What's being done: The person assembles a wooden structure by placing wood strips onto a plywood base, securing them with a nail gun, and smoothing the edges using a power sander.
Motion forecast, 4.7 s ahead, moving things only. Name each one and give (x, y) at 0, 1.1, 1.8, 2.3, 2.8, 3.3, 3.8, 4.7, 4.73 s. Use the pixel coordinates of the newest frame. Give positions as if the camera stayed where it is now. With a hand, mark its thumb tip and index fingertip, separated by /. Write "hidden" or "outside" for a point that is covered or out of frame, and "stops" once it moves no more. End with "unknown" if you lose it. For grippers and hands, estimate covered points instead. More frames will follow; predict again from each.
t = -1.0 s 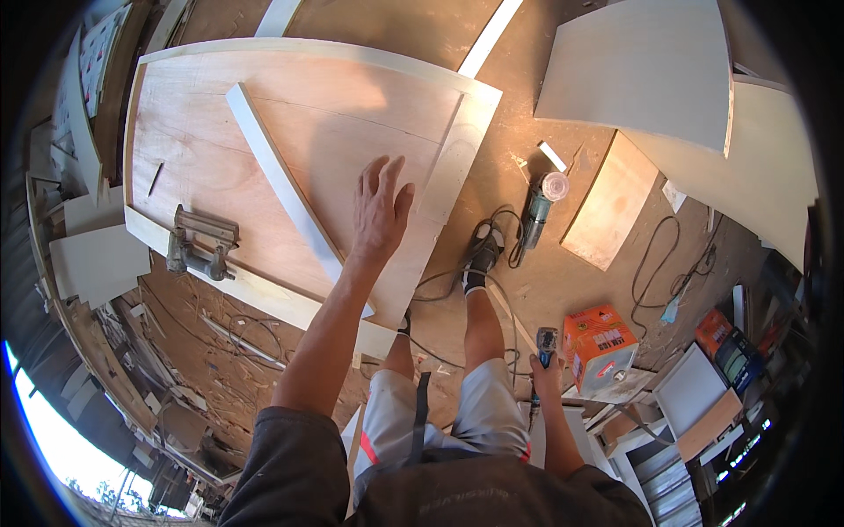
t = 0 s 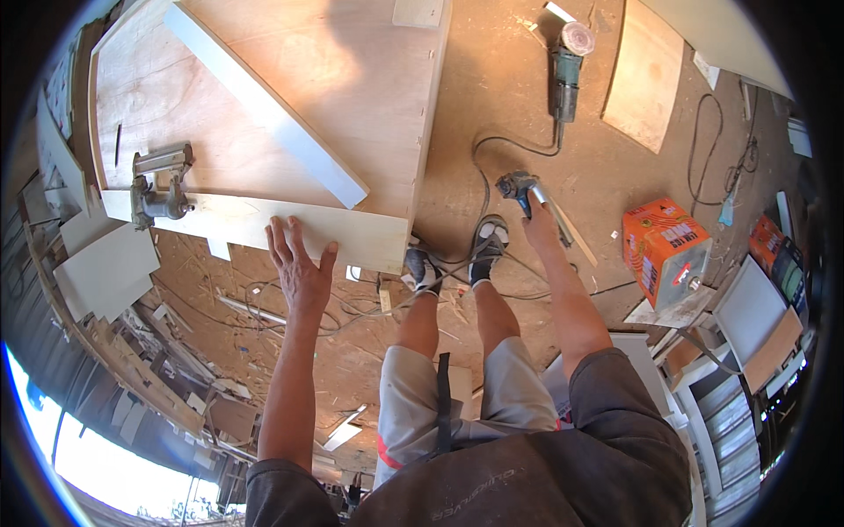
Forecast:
white wood strip: (264, 105) (282, 52) (265, 317) (280, 392) (316, 366) stops
grey metal nail gun: (161, 186) (161, 186) (161, 186) (161, 186) (161, 186) (161, 186) (161, 186) (144, 208) (141, 212)
blue nail gun: (522, 192) (547, 206) (547, 206) (547, 206) (547, 206) (547, 206) (547, 206) hidden hidden
left hand: (335, 246)/(294, 218) (344, 236)/(302, 206) (282, 410)/(288, 398) (288, 407)/(281, 406) (296, 422)/(296, 412) (280, 427)/(286, 420) (244, 420)/(250, 414) (174, 394)/(184, 391) (176, 395)/(185, 393)
right hand: (525, 221)/(533, 189) (329, 160)/(322, 115) (298, 437)/(288, 423) (424, 408)/(431, 399) (361, 425)/(365, 411) (324, 399)/(330, 382) (198, 277)/(196, 254) (156, 204)/(165, 187) (151, 206)/(162, 192)

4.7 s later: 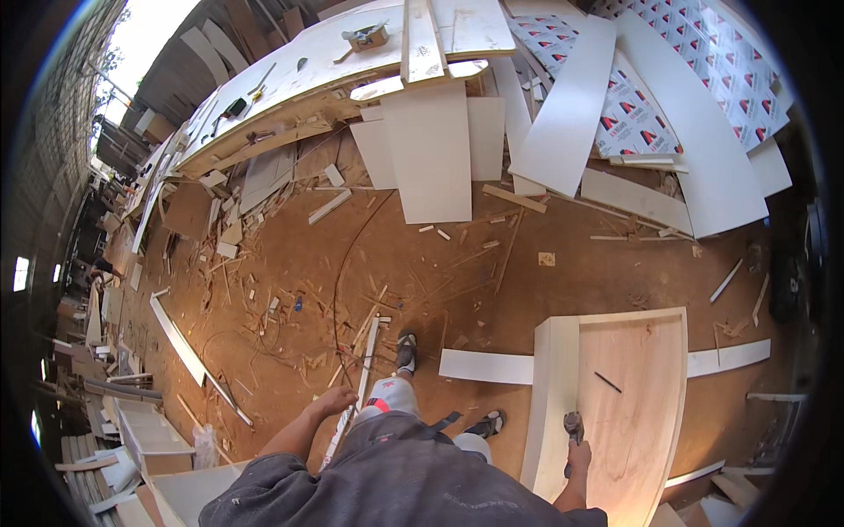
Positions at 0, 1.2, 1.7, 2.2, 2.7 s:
grey metal nail gun: (574, 431) (267, 119) (292, 74) (312, 71) (255, 72)
left hand: (358, 397)/(355, 397) (294, 314)/(299, 317) (264, 256)/(269, 259) (244, 215)/(248, 219) (227, 202)/(231, 206)
right hand: (573, 439)/(577, 445) (295, 135)/(298, 125) (314, 83)/(313, 76) (329, 80)/(330, 71) (228, 113)/(229, 109)

